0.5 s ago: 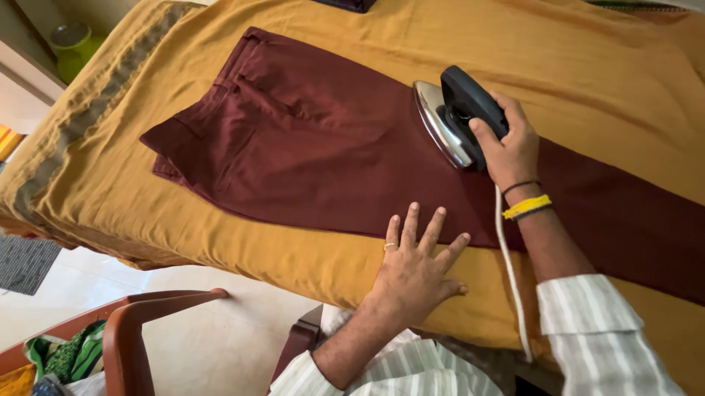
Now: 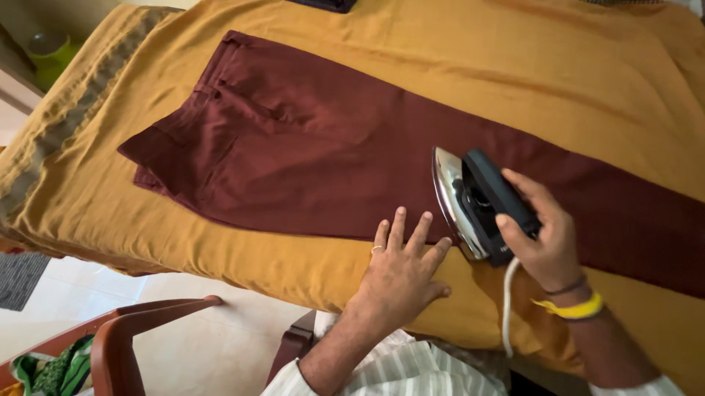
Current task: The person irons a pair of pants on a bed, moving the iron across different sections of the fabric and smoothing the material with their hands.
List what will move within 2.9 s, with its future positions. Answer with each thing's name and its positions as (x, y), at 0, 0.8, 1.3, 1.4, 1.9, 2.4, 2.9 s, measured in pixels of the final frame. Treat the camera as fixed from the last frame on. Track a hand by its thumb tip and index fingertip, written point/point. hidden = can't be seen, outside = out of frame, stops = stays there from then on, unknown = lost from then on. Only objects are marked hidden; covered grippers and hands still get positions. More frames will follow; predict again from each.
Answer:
black and chrome clothes iron: (480, 206) (515, 163) (528, 203) (532, 173) (536, 230) (557, 192) (580, 162)
left hand: (450, 294)/(448, 239) (461, 179)/(457, 139) (472, 171)/(471, 137) (474, 176)/(481, 145) (479, 182)/(487, 147) (500, 222)/(500, 154) (496, 227)/(499, 152)
right hand: (501, 217)/(511, 172) (524, 169)/(537, 128) (539, 217)/(552, 171) (542, 187)/(558, 143) (547, 247)/(563, 200) (569, 209)/(591, 164) (587, 176)/(613, 132)

